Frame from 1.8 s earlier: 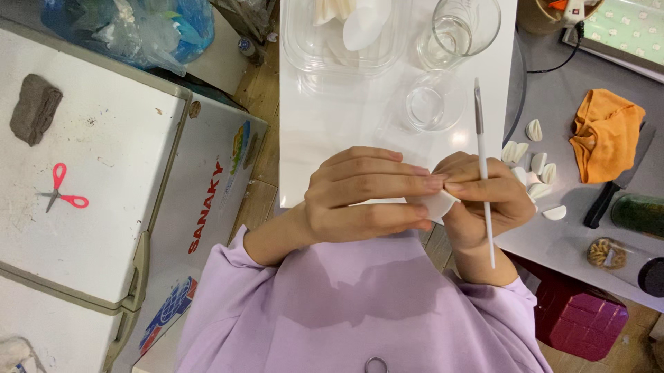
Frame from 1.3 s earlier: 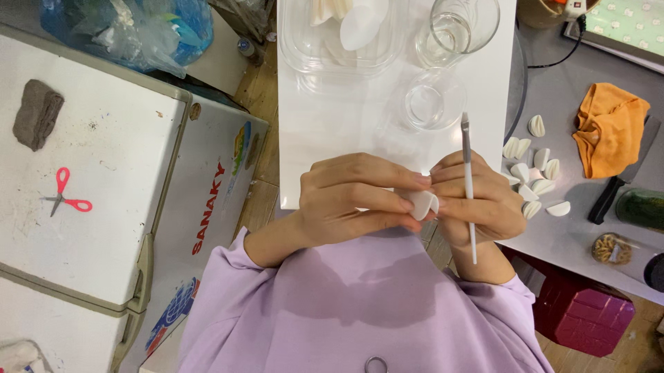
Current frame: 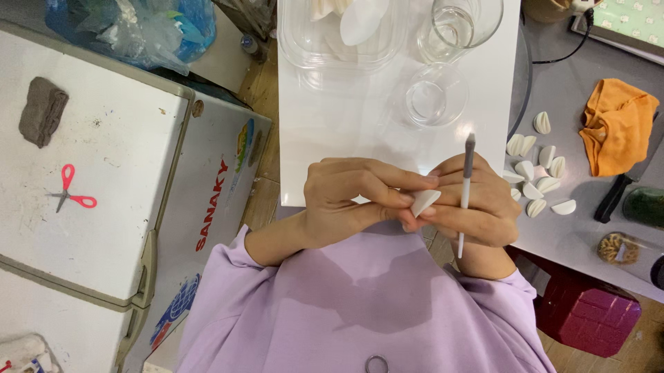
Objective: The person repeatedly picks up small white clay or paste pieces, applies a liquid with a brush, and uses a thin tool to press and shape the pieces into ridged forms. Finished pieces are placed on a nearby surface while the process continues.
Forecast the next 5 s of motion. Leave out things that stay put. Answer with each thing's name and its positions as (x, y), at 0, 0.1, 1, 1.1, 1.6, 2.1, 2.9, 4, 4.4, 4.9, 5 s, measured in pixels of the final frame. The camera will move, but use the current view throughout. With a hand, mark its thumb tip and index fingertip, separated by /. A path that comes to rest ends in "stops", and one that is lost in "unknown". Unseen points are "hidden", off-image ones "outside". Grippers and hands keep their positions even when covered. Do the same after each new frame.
thin white paintbrush: (465, 195) (469, 191) (441, 160) (441, 161) (441, 164) (446, 159) (431, 171) (450, 164) (456, 161) (450, 170) (445, 174)
layered white half-round piece: (423, 201) (427, 197) (418, 165) (419, 164) (411, 161) (413, 171) (403, 166) (407, 158) (425, 151) (415, 167) (410, 172)
left hand: (409, 208)/(399, 204) (414, 211)/(401, 204) (403, 165)/(401, 157) (405, 165)/(401, 158) (397, 164)/(389, 163) (402, 173)/(391, 174) (389, 170)/(378, 171) (398, 167)/(385, 165) (416, 168)/(417, 155) (404, 164)/(409, 153) (410, 169)/(408, 163)
right hand: (409, 219)/(424, 206) (408, 211)/(427, 200) (417, 170)/(417, 159) (418, 168)/(417, 159) (406, 172)/(413, 163) (415, 175)/(418, 161) (398, 177)/(403, 179) (403, 193)/(423, 150) (422, 165)/(431, 150) (413, 166)/(419, 161) (411, 169)/(418, 162)

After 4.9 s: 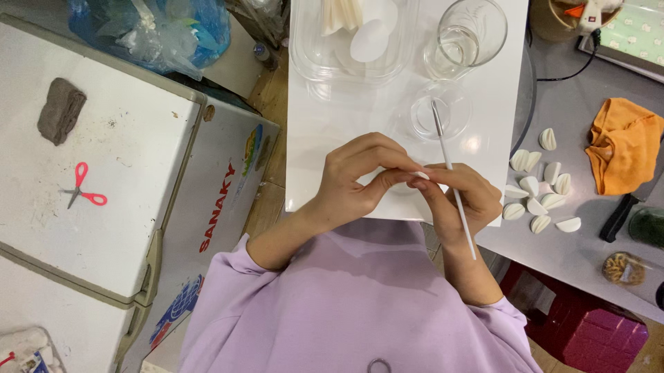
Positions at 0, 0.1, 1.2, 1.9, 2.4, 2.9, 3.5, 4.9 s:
thin white paintbrush: (453, 179) (449, 183) (571, 161) (492, 230) (498, 222) (509, 204) (486, 172) (479, 168)
layered white half-round piece: (419, 176) (415, 181) (368, 168) (373, 174) (380, 176) (383, 174) (456, 190) (427, 182)
left hand: (409, 172)/(414, 162) (414, 178)/(412, 172) (366, 156)/(371, 140) (371, 160)/(380, 146) (377, 161)/(385, 146) (383, 162)/(390, 146) (368, 63)/(366, 43) (388, 103)/(378, 108)
right hand: (417, 175)/(423, 170) (415, 178)/(423, 171) (540, 144)/(515, 136) (487, 240)/(454, 208) (496, 234)/(460, 202) (499, 229)/(463, 197) (459, 187)/(461, 177) (442, 177)/(461, 173)

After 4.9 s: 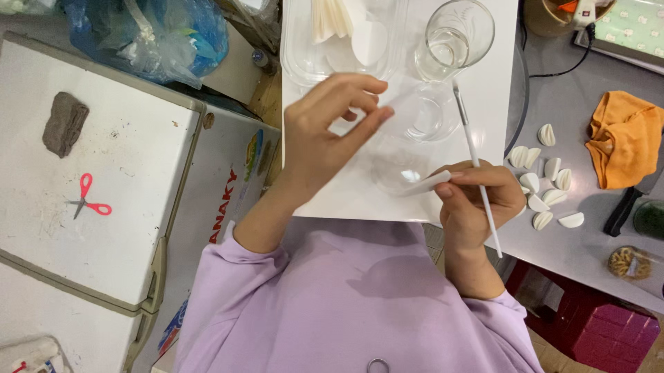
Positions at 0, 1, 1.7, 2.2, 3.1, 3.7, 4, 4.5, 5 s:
thin white paintbrush: (477, 169) (470, 159) (459, 153) (446, 160) (442, 167) (442, 170) (439, 169) (445, 176) (483, 165)
layered white half-round piece: (425, 183) (418, 162) (409, 162) (409, 157) (419, 185) (411, 181) (410, 178) (355, 194) (336, 187)
left hand: (383, 106)/(373, 111) (412, 181)/(396, 179) (401, 166)/(377, 141) (402, 161)/(397, 150) (412, 217)/(424, 169) (400, 211)/(411, 174) (400, 219)/(415, 169) (361, 212)/(374, 174) (343, 85)/(317, 80)
right hand: (441, 179)/(459, 174) (430, 158)/(447, 157) (408, 173)/(423, 159) (416, 159)/(423, 157) (424, 201)/(434, 181) (416, 195)/(432, 185) (419, 199)/(431, 185) (425, 195)/(416, 169) (489, 185)/(459, 159)

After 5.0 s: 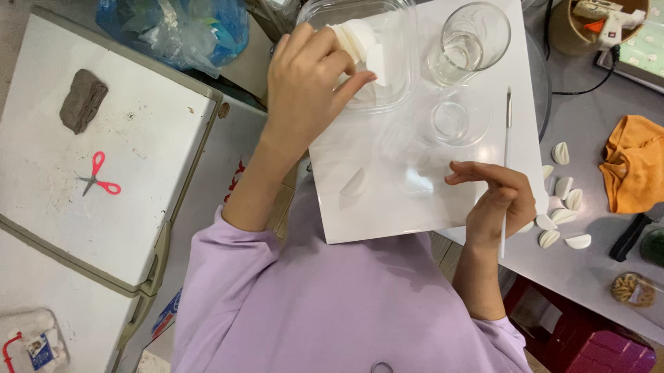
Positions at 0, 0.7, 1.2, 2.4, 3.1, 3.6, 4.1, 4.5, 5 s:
thin white paintbrush: (505, 173) (478, 165) (452, 176) (592, 122) (533, 242) (520, 234) (550, 243) (430, 204) (362, 179)
layered white half-round piece: (354, 183) (354, 183) (354, 183) (354, 183) (354, 183) (354, 183) (354, 183) (354, 183) (367, 196)
creased white disc: (376, 64) (427, 169) (455, 219) (384, 170) (396, 183) (404, 195) (405, 190) (305, 112) (260, 119)
left hand: (369, 82)/(344, 75) (405, 166)/(404, 160) (426, 227)/(429, 210) (353, 172)/(376, 162) (359, 178)/(378, 179) (370, 189)/(389, 188) (372, 185)/(390, 186) (274, 126)/(311, 93) (230, 133)/(267, 101)
right hand: (510, 193)/(480, 165) (430, 173)/(446, 157) (509, 226)/(459, 205) (586, 108)/(557, 72) (534, 259)/(505, 227) (522, 261)/(487, 217) (517, 253)/(506, 215) (418, 201)/(409, 190) (363, 172)/(353, 168)

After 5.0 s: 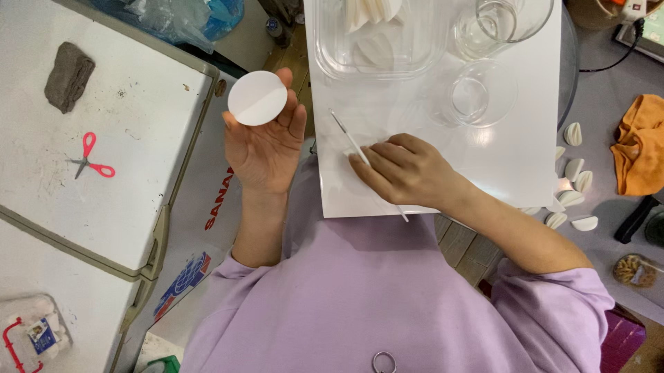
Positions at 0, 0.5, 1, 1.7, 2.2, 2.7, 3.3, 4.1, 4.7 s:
thin white paintbrush: (368, 165) (455, 224) (463, 225) (459, 197) (476, 175) (480, 155) (451, 145) outside (512, 186)
layered white half-round piece: (389, 179) (399, 197) (401, 194) (403, 176) (406, 167) (394, 164) (404, 157) (368, 144) (386, 152)
creased white disc: (257, 98) (389, 182) (394, 182) hidden hidden hidden hidden hidden hidden
left hand: (226, 114)/(266, 79) (363, 192)/(374, 155) (373, 203)/(382, 163) (380, 197)/(389, 166) (395, 163)/(397, 152) (405, 172)/(393, 158) (396, 163)/(402, 145) (361, 139)/(362, 129) (373, 143)/(381, 129)
right hand: (369, 157)/(359, 153) (420, 215)/(425, 223) (424, 211)/(431, 223) (421, 192)/(425, 200) (422, 172)/(434, 186) (414, 172)/(438, 170) (415, 160)/(418, 144) outside (498, 178)/(498, 164)

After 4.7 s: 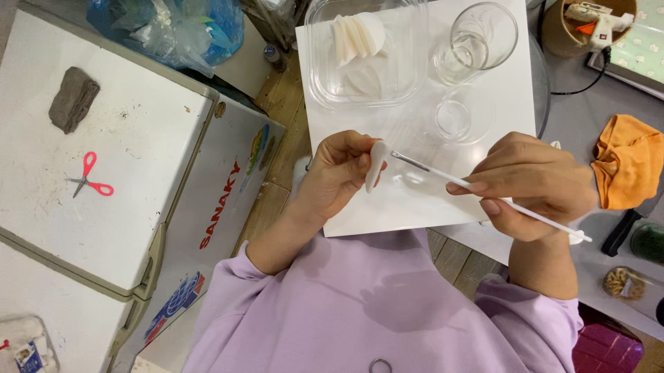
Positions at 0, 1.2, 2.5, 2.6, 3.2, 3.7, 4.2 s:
thin white paintbrush: (490, 196) (503, 177) (473, 190) (472, 190) (466, 192) (466, 188) (486, 157)
layered white half-round piece: (376, 166) (480, 203) (452, 200) (451, 201) (445, 203) (444, 198) (430, 164)
folded white half-round piece: hidden hidden hidden hidden hidden (379, 24) (431, 146)
left hand: (363, 158)/(370, 145) (406, 146)/(400, 126) (370, 45)/(374, 21) (367, 38)/(374, 21) (354, 21)/(360, 25) (383, 50)/(374, 45) (421, 150)/(406, 157)
right hand: (477, 188)/(476, 176) (487, 197)/(475, 189) (460, 196)/(453, 189) (458, 196)/(452, 189) (454, 198)/(447, 190) (451, 196)/(448, 186) (445, 164)/(466, 159)

